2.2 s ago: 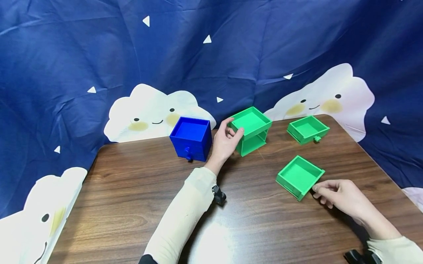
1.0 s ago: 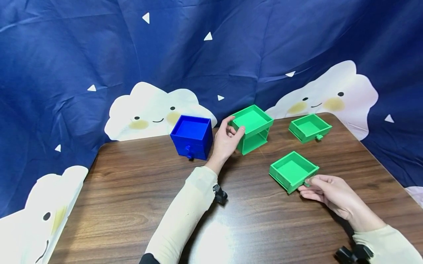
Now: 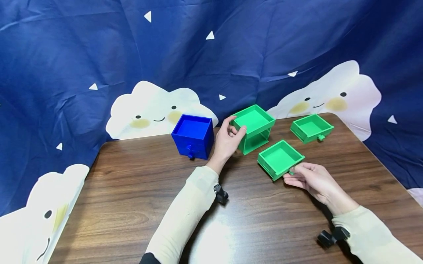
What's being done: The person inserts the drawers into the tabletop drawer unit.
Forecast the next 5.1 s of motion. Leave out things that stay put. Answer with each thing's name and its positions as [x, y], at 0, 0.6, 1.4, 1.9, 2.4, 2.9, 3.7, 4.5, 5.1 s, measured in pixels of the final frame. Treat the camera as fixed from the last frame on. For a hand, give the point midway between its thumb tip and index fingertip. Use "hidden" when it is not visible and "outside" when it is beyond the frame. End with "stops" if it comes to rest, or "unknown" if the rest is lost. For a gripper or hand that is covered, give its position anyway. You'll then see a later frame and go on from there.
small green drawer with knob: [281, 159] [274, 156] [269, 152] [267, 151] [264, 150] [263, 148] [260, 146] [257, 143] [256, 142]
right hand: [295, 171] [287, 167] [282, 163] [280, 161] [278, 160] [274, 158] [268, 152] [263, 146] [264, 145]

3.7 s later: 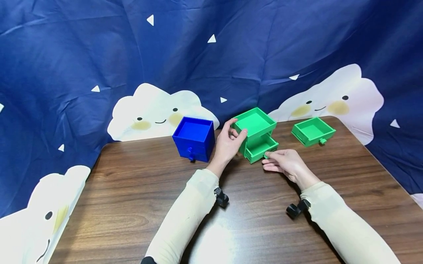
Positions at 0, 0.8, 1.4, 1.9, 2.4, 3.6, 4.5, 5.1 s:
right hand: [269, 154] [264, 149] [266, 148] [278, 150] [293, 149] [316, 144] [326, 141] [326, 140]

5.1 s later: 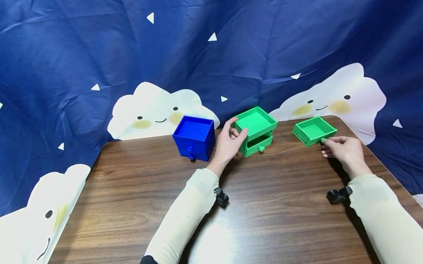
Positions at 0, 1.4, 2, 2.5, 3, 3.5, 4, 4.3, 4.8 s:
small green drawer with knob: [315, 131] [315, 131] [315, 135] [313, 137] [307, 140] [303, 142] [298, 142] [294, 143] [287, 144]
right hand: [328, 140] [325, 140] [325, 142] [324, 145] [318, 150] [316, 151] [312, 153] [308, 154] [304, 155]

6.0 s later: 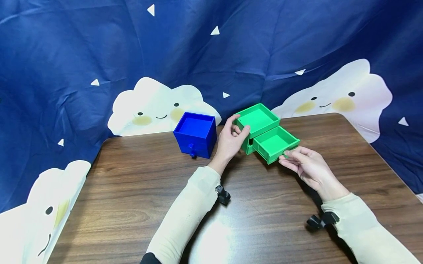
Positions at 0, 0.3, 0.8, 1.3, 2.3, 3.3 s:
small green drawer with knob: [276, 143] [275, 143] [274, 143] [271, 143] [267, 141] [264, 137]
right hand: [292, 154] [291, 154] [288, 154] [285, 152] [278, 146] [271, 140]

